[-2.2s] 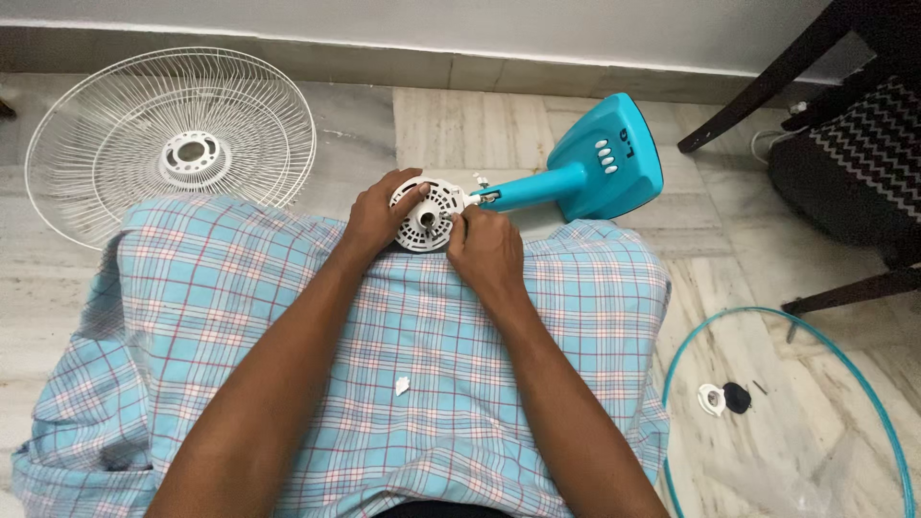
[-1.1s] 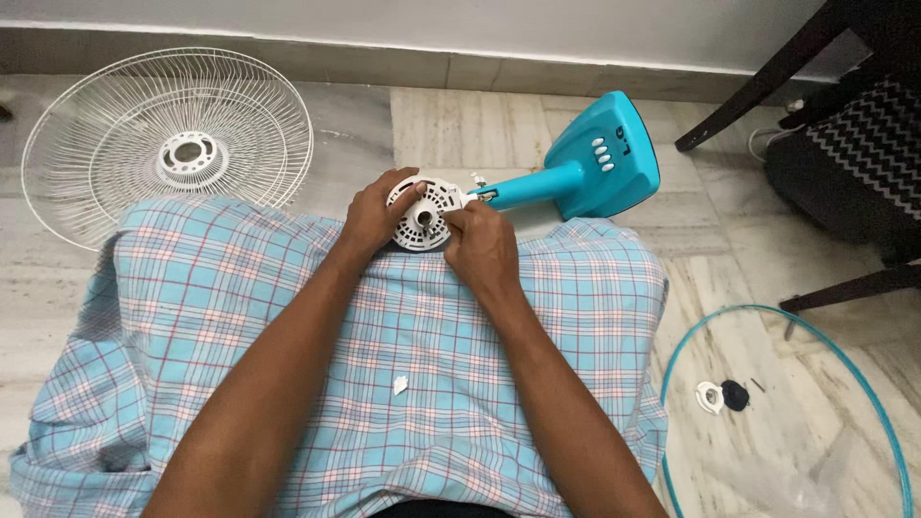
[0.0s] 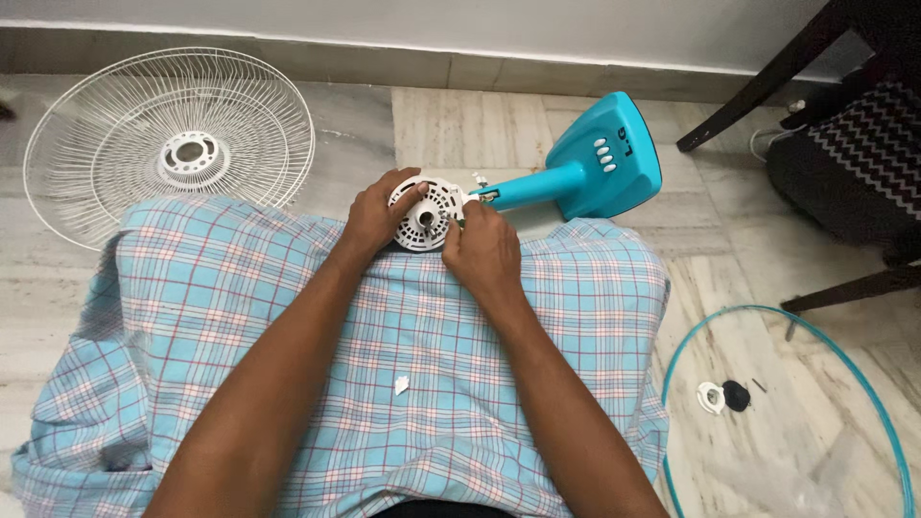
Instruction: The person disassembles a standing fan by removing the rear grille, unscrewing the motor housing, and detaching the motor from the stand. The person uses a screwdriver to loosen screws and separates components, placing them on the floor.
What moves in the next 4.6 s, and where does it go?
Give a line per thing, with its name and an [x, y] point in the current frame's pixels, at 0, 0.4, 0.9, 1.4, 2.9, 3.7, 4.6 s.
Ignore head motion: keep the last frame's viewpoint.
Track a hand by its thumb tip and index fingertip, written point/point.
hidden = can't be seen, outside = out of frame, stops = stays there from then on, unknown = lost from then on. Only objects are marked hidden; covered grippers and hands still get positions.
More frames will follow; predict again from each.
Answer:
green screwdriver: [460, 222] [473, 216] [453, 196] [442, 208] stops

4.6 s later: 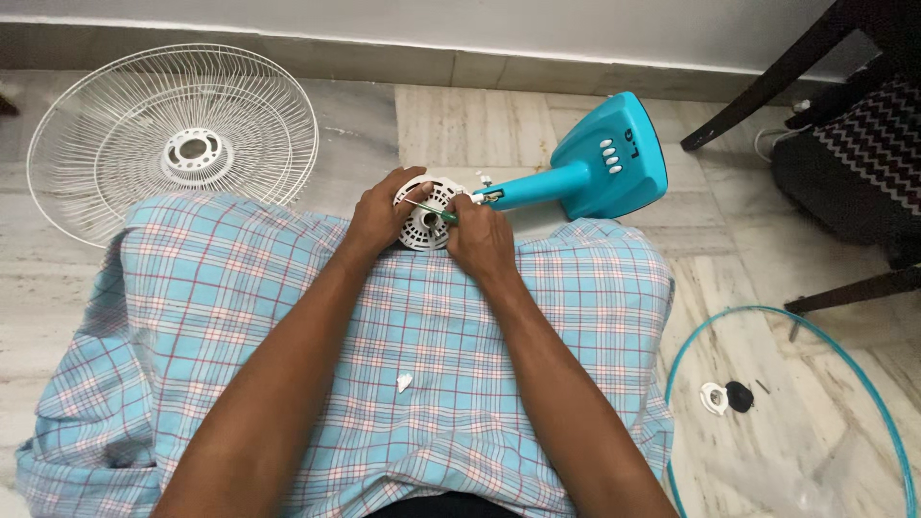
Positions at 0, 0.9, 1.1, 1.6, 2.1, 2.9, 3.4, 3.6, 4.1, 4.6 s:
teal table fan body: [560, 181] [559, 182] [560, 182] [558, 183] [557, 187] [557, 183] [594, 179] stops
green screwdriver: [440, 213] [443, 212] [442, 214] [446, 211] [479, 195] [488, 187] [570, 181] [652, 186] [795, 277] [801, 363]
round white perforated motor cover: [430, 214] [430, 214] [430, 214] [430, 215] [430, 234] [448, 230] [425, 225] stops
small metal screw: hidden hidden hidden hidden hidden [463, 189] [533, 174] [611, 181] [755, 262] [768, 344]
left hand: [428, 187]/[420, 173] [427, 186]/[421, 173] [428, 188]/[421, 172] [427, 189]/[419, 174] [438, 202]/[419, 184] [456, 189]/[456, 188] [532, 169]/[529, 180] [609, 177]/[599, 190] [710, 227]/[730, 253] [701, 275]/[731, 304]
right hand: [457, 220]/[455, 211] [458, 220]/[455, 207] [458, 223]/[453, 211] [463, 220]/[457, 206] [458, 201]/[456, 208] [471, 188]/[465, 204] [542, 178]/[539, 185] [624, 185]/[618, 195] [773, 269]/[754, 275] [780, 348]/[765, 348]

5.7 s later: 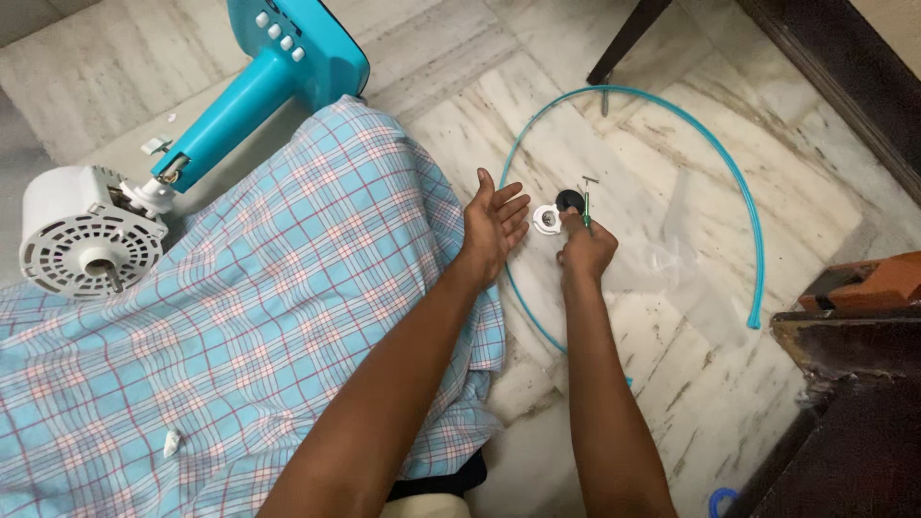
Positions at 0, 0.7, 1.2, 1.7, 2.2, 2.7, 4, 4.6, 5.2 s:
teal table fan body: [247, 104] [247, 104] [247, 104] [191, 132] [204, 131] [187, 127] [170, 120] [165, 118] [157, 117]
green screwdriver: [587, 210] [404, 88] [56, 160] [96, 200] [96, 204] [115, 193] [101, 184] [101, 210] [100, 205]
round white perforated motor cover: [94, 258] [94, 258] [94, 258] [87, 282] [93, 274] [68, 259] [46, 247] [41, 244] [38, 245]
left hand: [478, 172]/[518, 188] [418, 90]/[437, 116] outside [37, 296]/outside [33, 275]/outside outside outside outside outside
right hand: [567, 207]/[563, 220] [411, 124]/[396, 113] [31, 220]/[77, 192] [92, 252]/[107, 224] [98, 247]/[105, 225] [99, 244]/[127, 228] [73, 238]/[111, 213] [62, 262]/[105, 237] [54, 263]/[89, 240]

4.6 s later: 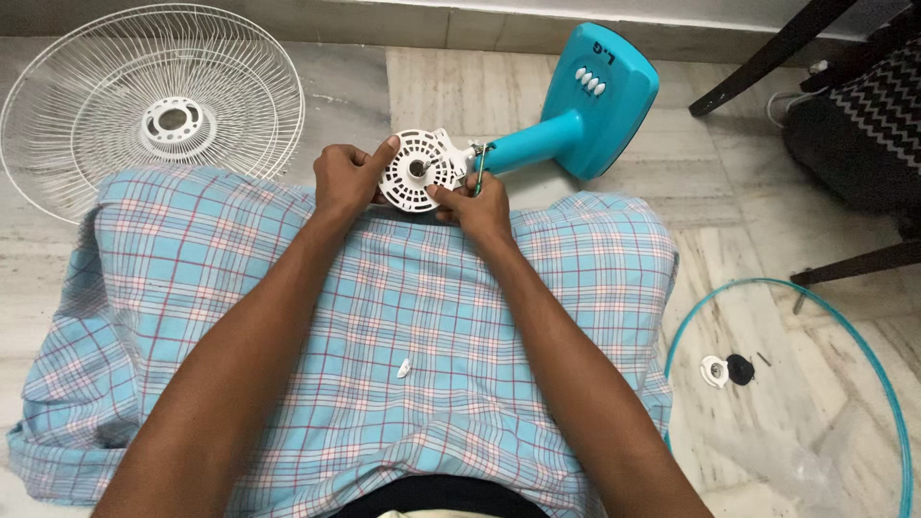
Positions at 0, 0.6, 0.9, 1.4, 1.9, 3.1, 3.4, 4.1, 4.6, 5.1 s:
left hand: [394, 141]/[380, 177] [394, 144]/[380, 177] [395, 148]/[381, 176] [399, 162]/[389, 179] [398, 161]/[389, 178] [405, 167]/[400, 186] [404, 167]/[396, 185] [402, 168]/[387, 189] [394, 165]/[382, 162] [403, 175]/[391, 177]

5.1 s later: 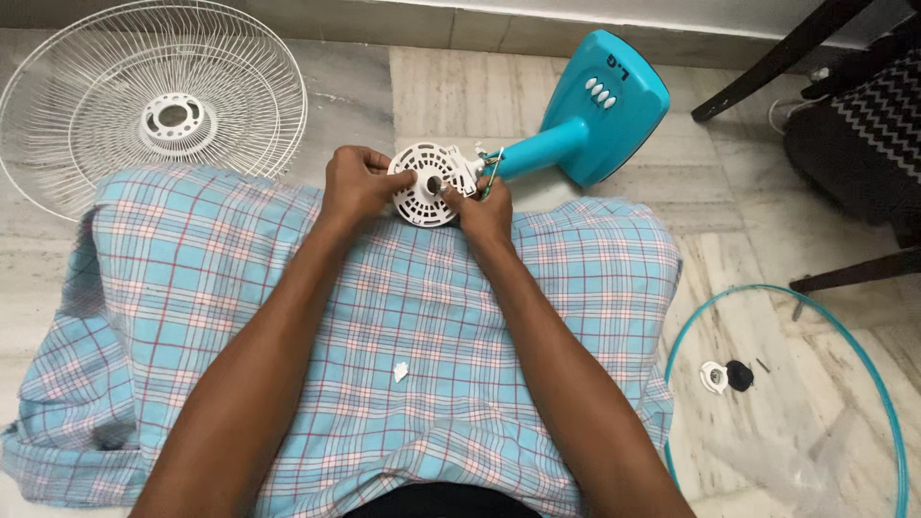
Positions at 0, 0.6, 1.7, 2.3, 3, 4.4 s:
green screwdriver: [492, 176] [494, 175] [489, 148] [493, 154] [499, 158] [502, 160]
round white perforated motor cover: [430, 184] [426, 186] [432, 193] [428, 193] [429, 193] [438, 204]
left hand: [410, 177]/[397, 178] [412, 176]/[390, 177] [419, 180]/[395, 171] [415, 170]/[393, 169] [416, 167]/[392, 193] [416, 189]/[392, 211]
right hand: [446, 189]/[472, 187] [444, 187]/[472, 186] [449, 183]/[474, 160] [450, 185]/[481, 169] [456, 183]/[485, 175] [466, 181]/[489, 172]

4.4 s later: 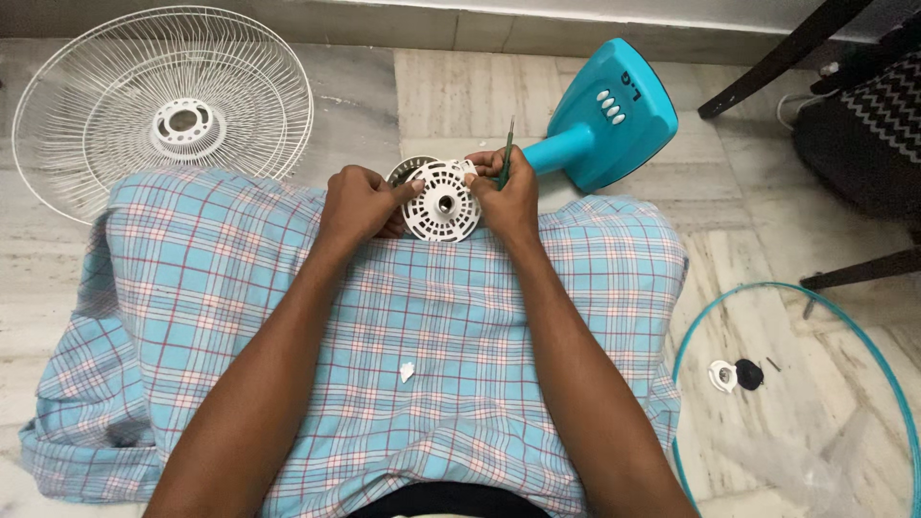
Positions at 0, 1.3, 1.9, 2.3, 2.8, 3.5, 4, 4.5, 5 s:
green screwdriver: [507, 157] [574, 158] [778, 230] [895, 405] [789, 447] [811, 445] [796, 438] [847, 365] [564, 108]
round white perforated motor cover: [442, 201] [483, 173] [694, 206] [805, 360] [716, 420] [743, 430] [733, 433] [760, 419] [760, 419]
left hand: [420, 187]/[397, 210] [452, 145]/[450, 153] [668, 170]/[657, 171] [763, 341]/[753, 320] [702, 403]/[675, 390] [725, 416]/[695, 399] [711, 396]/[684, 390] [742, 337]/[730, 323] [472, 99]/[471, 88]
right hand: [470, 178]/[493, 169] [522, 162]/[554, 167] [721, 218]/[751, 229] [832, 380]/[857, 397] [746, 439]/[755, 441] [767, 436]/[780, 442] [753, 435]/[775, 452] [802, 342]/[811, 367] [539, 147]/[565, 130]

